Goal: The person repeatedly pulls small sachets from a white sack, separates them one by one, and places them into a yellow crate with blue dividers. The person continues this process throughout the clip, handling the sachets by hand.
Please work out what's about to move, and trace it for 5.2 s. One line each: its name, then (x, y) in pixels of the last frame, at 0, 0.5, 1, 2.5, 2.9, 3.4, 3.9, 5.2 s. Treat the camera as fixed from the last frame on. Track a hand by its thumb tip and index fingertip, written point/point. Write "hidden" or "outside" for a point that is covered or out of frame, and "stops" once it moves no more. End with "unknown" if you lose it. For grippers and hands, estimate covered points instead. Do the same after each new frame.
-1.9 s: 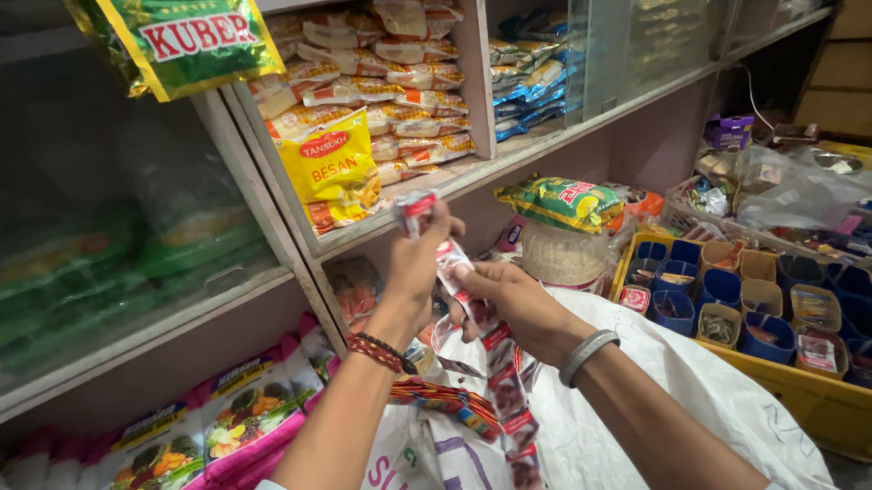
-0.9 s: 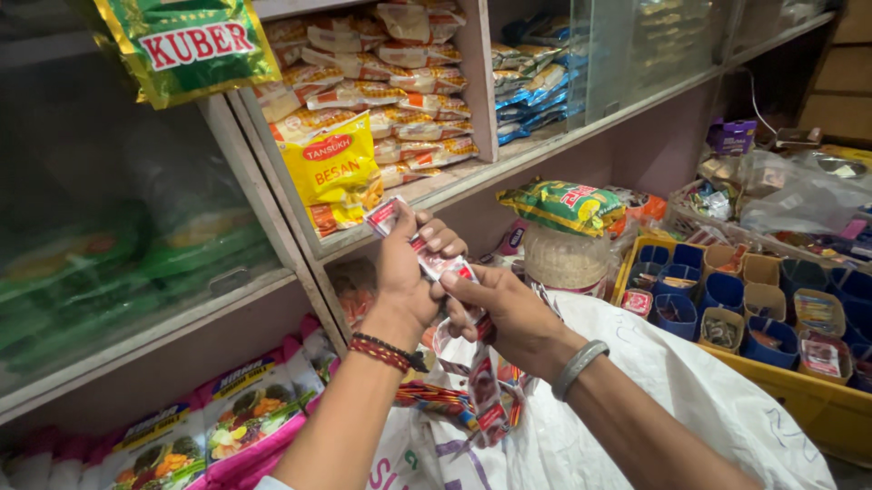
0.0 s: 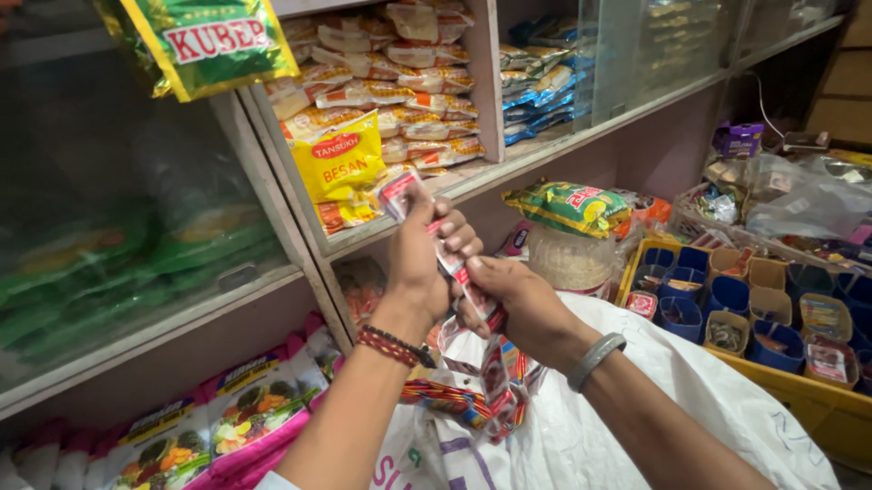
bunch of red-white sachets: (414, 215) (354, 198) (397, 198) (439, 217) (441, 222) (415, 230) stops
long red-white sachet strip: (493, 347) (478, 344) (485, 301) (497, 315) (492, 305) (476, 319) (468, 314) (475, 313)
left hand: (412, 182)/(441, 212) (372, 172)/(382, 197) (437, 189)/(440, 198) (483, 219)/(485, 230) (467, 207)/(482, 238) (416, 203)/(439, 225) stops
right hand: (474, 260)/(464, 294) (489, 247)/(469, 268) (475, 262)/(460, 286) (481, 262)/(477, 292) (476, 269)/(469, 297) (481, 258)/(469, 291) (472, 268)/(466, 296) (464, 271)/(457, 288)

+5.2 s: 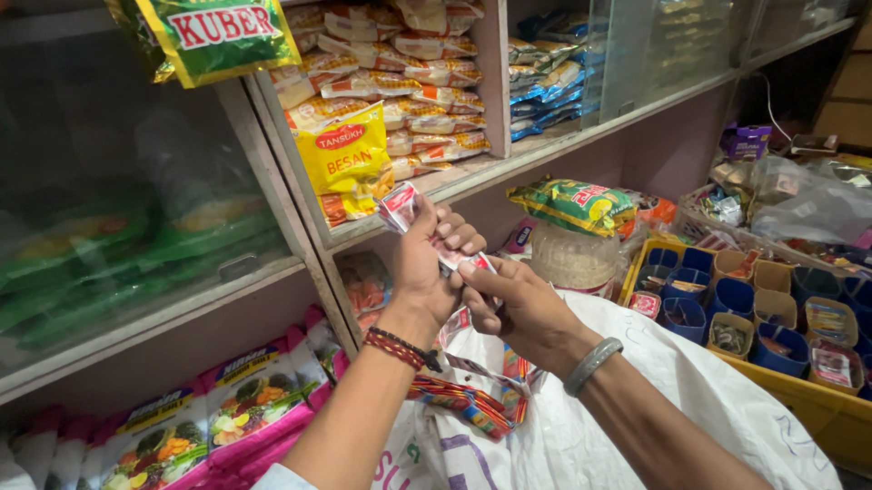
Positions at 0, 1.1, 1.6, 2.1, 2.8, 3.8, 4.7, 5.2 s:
bunch of red-white sachets: (414, 220) (470, 224) (439, 219) (421, 218) (530, 191) (448, 190) (467, 180) (449, 156)
long red-white sachet strip: (480, 310) (499, 304) (492, 302) (478, 316) (555, 316) (523, 296) (537, 302) (539, 295)
left hand: (419, 192)/(437, 218) (505, 235)/(508, 248) (459, 214)/(478, 242) (450, 217)/(454, 232) (536, 228)/(514, 193) (494, 197)/(478, 212) (506, 179)/(498, 205) (478, 139)/(494, 162)
right hand: (468, 268)/(460, 285) (497, 258)/(483, 237) (482, 247)/(497, 238) (521, 340)/(510, 327) (546, 161)/(530, 169) (496, 237)/(482, 247) (506, 224)/(490, 246) (525, 209)/(507, 239)

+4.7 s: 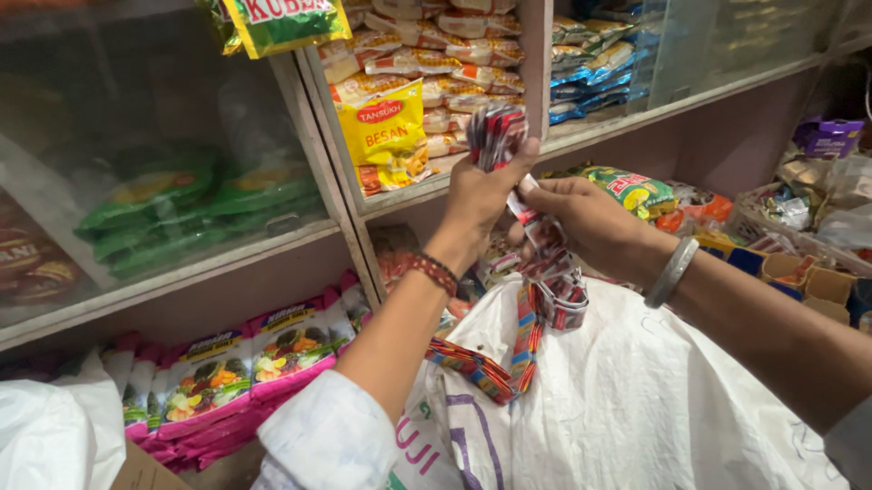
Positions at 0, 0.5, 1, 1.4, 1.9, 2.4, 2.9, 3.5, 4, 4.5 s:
bunch of red-white sachets: (496, 143) (481, 120) (454, 182) (476, 183) (490, 183) (459, 152) (468, 150) (451, 169) (468, 190) (526, 185)
long red-white sachet strip: (552, 265) (554, 259) (557, 282) (562, 285) (561, 290) (567, 281) (561, 257) (545, 274) (567, 289) (569, 289)
left hand: (534, 144)/(525, 170) (511, 103)/(525, 128) (460, 150)/(476, 172) (477, 148)/(491, 174) (503, 149)/(509, 177) (485, 133)/(481, 159) (518, 148)/(512, 167) (475, 156)/(490, 170) (464, 154)/(474, 172) (563, 218)/(551, 210)
right hand: (530, 189)/(513, 210) (550, 175)/(530, 203) (507, 228)/(502, 242) (527, 247)/(531, 271) (548, 261)/(549, 275) (559, 229)/(558, 244) (549, 182)/(527, 213) (514, 222)/(497, 239) (513, 245)/(527, 277) (560, 151)/(543, 172)

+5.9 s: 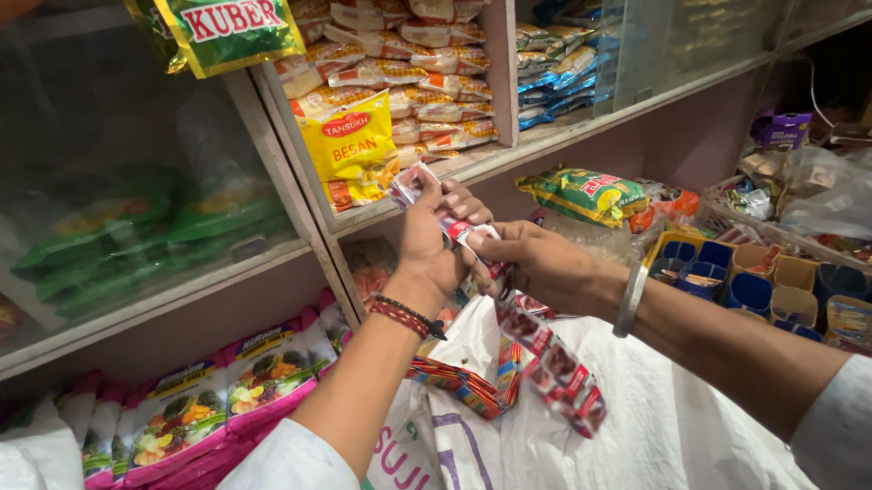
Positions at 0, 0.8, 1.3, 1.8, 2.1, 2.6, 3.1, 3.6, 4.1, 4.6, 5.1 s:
bunch of red-white sachets: (428, 201) (389, 177) (413, 182) (423, 194) (409, 203) (423, 208) (429, 186) (418, 182) (422, 177) (421, 181) (431, 187)
long red-white sachet strip: (538, 340) (526, 337) (541, 302) (521, 305) (510, 338) (501, 339) (523, 306) (526, 299) (533, 298) (545, 297) (543, 296)
left hand: (427, 170)/(447, 188) (416, 152)/(418, 181) (457, 172)/(455, 168) (442, 179)/(458, 198) (420, 179)/(442, 205) (426, 178)/(448, 200) (462, 179)/(463, 196) (452, 168)/(462, 178) (445, 161)/(463, 179) (421, 153)/(446, 172) (432, 156)/(456, 177)
right hand: (474, 237)/(471, 263) (500, 208)/(479, 223) (497, 239)/(487, 259) (485, 241)/(477, 262) (477, 226)/(471, 246) (467, 245)/(462, 263) (496, 222)/(486, 238) (490, 230)/(480, 252) (492, 234)/(480, 260) (500, 202)/(488, 224) (512, 195)/(506, 220)

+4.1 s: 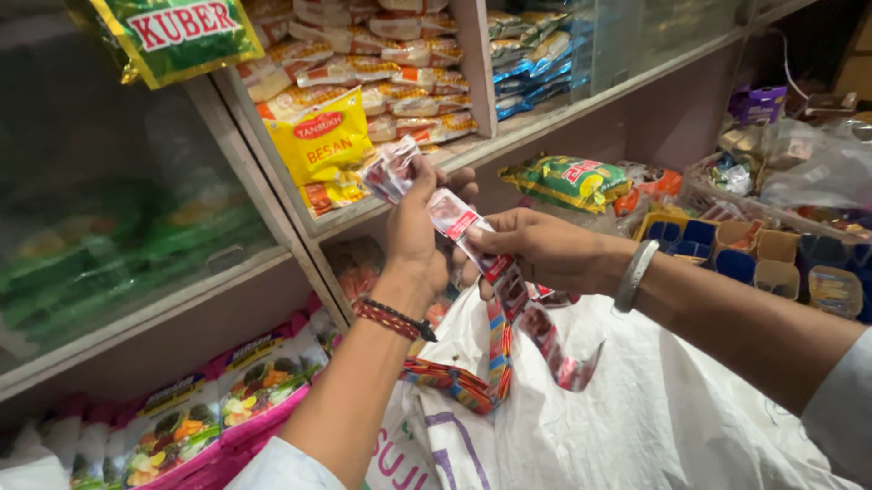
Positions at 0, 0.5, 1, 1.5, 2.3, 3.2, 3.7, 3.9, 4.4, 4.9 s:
bunch of red-white sachets: (398, 177) (399, 180) (409, 187) (449, 174) (459, 210) (440, 186) (413, 178) (405, 198) (421, 197) (441, 195)
long red-white sachet strip: (518, 293) (531, 290) (528, 289) (543, 294) (544, 290) (528, 281) (519, 289) (520, 296) (516, 276) (518, 280)
left hand: (420, 160)/(440, 176) (397, 153)/(424, 170) (409, 154)/(434, 175) (446, 145)/(465, 164) (486, 212)/(490, 231) (473, 182)/(481, 191) (438, 168)/(452, 180) (414, 167)/(433, 189) (453, 193)/(456, 221) (487, 202)/(483, 197)
right hand: (471, 232)/(461, 259) (478, 198)/(467, 221) (490, 190)/(485, 217) (495, 216)/(490, 230) (498, 208)/(489, 213) (487, 226)/(484, 248) (484, 228)/(477, 260) (478, 213)/(472, 247) (490, 205)/(481, 224) (479, 239)/(472, 258)

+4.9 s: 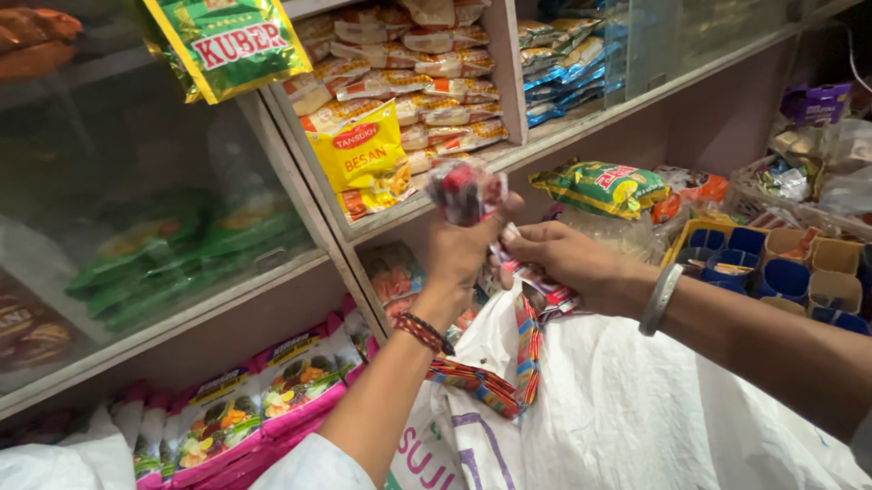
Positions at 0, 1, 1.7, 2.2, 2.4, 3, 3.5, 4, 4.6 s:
bunch of red-white sachets: (466, 199) (428, 221) (458, 208) (458, 203) (478, 201) (499, 233) (516, 227) (506, 212) (548, 173)
long red-white sachet strip: (542, 283) hidden hidden (568, 297) (568, 297) (568, 297) (568, 297) (568, 297) hidden
left hand: (512, 205)/(508, 200) (425, 185)/(445, 204) (450, 171)/(466, 192) (491, 189)/(498, 218) (518, 202)/(518, 223) (535, 237)/(541, 224) (546, 244)/(554, 227) (509, 195)/(531, 227) (538, 168)/(557, 166)
right hand: (504, 241)/(497, 260) (498, 221)/(490, 254) (499, 292)/(509, 314) (521, 221)/(504, 197) (508, 242)/(499, 203) (513, 309)/(466, 206) (527, 296)/(489, 204) (523, 217)/(507, 227) (550, 197)/(545, 178)

